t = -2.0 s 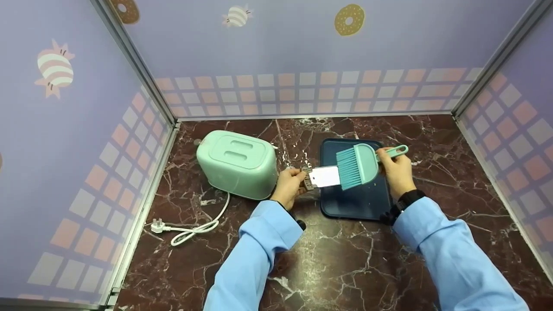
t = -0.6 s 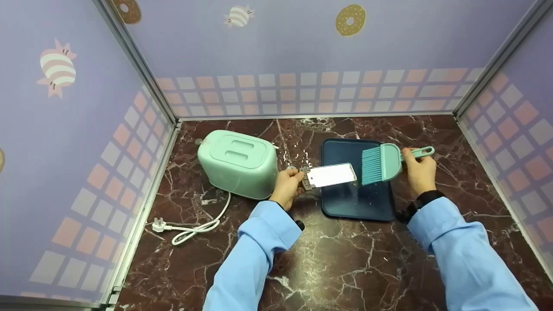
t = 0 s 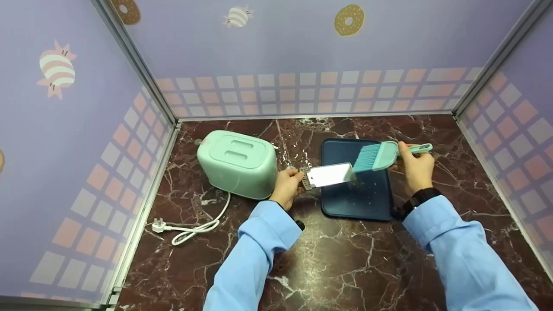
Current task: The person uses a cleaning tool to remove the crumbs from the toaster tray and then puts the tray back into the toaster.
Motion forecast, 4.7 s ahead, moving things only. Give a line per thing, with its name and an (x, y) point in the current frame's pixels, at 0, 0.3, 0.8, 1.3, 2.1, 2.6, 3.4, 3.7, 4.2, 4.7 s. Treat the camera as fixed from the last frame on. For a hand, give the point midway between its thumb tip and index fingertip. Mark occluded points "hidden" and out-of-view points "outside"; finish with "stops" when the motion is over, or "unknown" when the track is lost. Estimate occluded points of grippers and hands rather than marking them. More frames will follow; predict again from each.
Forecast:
teal hand brush: (384, 155) (380, 155) (373, 157) (372, 164) (382, 172) (395, 169) (383, 141) (364, 140) (342, 146) (342, 151)
right hand: (397, 141) (392, 143) (385, 146) (383, 153) (394, 161) (407, 156) (397, 129) (376, 127) (353, 131) (350, 136)

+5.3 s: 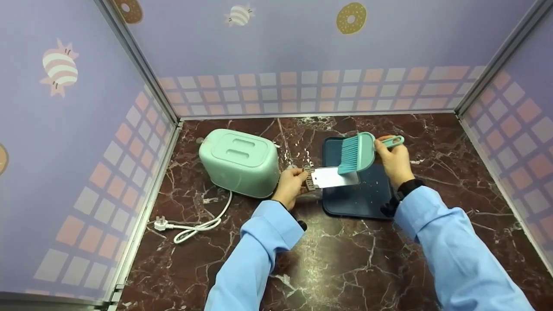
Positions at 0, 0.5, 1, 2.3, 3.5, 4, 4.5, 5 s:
teal hand brush: (364, 152) (381, 151) (387, 147) (338, 151) (374, 156) (386, 154) (380, 144) (345, 149)
right hand: (372, 137) (390, 137) (397, 134) (346, 136) (382, 141) (396, 139) (390, 130) (355, 133)

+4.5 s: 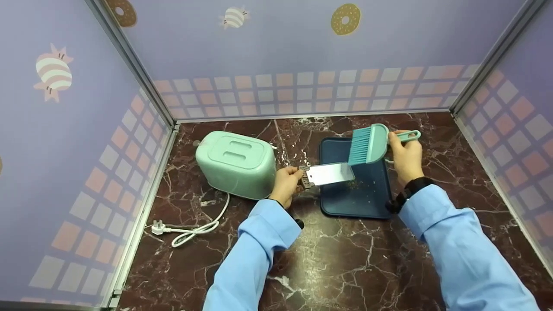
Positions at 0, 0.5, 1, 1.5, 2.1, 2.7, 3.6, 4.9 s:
teal hand brush: (376, 143) (341, 149) (338, 161) (356, 161) (371, 163) (378, 162) (377, 154) (376, 167)
right hand: (386, 130) (351, 133) (346, 144) (363, 145) (379, 145) (387, 146) (388, 142) (386, 153)

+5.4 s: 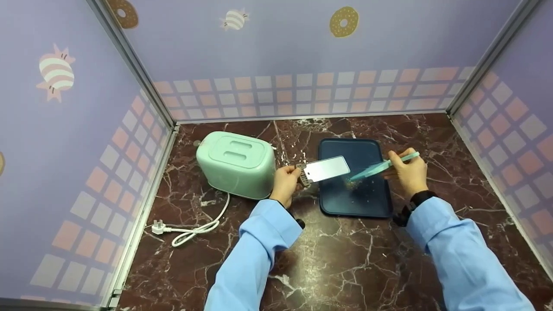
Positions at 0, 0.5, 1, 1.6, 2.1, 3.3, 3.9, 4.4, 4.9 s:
teal hand brush: (378, 168) (383, 165) (387, 145) (355, 137) (339, 144) (371, 151) (380, 150) (377, 143) (344, 148)
right hand: (388, 153) (392, 149) (398, 132) (366, 124) (348, 131) (379, 138) (389, 137) (387, 131) (355, 135)

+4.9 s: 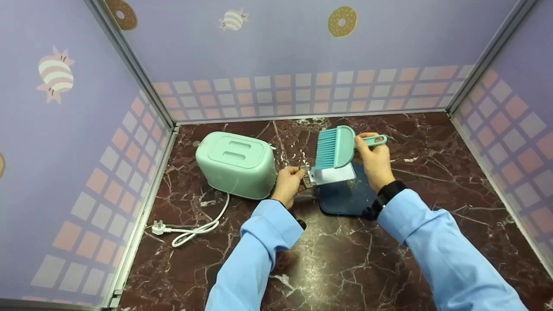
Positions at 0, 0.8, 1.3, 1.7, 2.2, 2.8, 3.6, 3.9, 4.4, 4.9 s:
teal hand brush: (343, 147) (344, 157) (366, 156) (375, 157) (382, 155) (357, 144) (333, 165) (345, 164) (368, 163) (377, 162)
metal toaster crumb tray: (330, 175) (326, 175) (325, 174) (325, 174) (325, 173) (328, 174) (328, 178) (318, 176) (324, 174) (324, 174)
right hand: (353, 134) (352, 142) (374, 142) (383, 144) (392, 141) (369, 132) (342, 148) (353, 148) (376, 147) (386, 146)

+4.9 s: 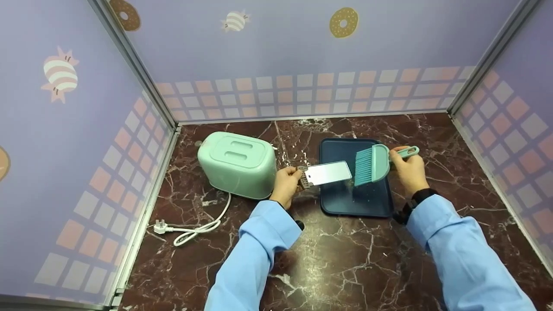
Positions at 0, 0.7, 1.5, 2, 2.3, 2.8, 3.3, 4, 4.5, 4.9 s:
teal hand brush: (378, 162) (375, 155) (368, 165) (375, 169) (379, 168) (390, 156) (407, 161) (420, 170) (418, 175) (417, 179)
right hand: (387, 147) (387, 144) (378, 152) (383, 156) (388, 155) (398, 146) (414, 152) (432, 168) (430, 184) (431, 192)

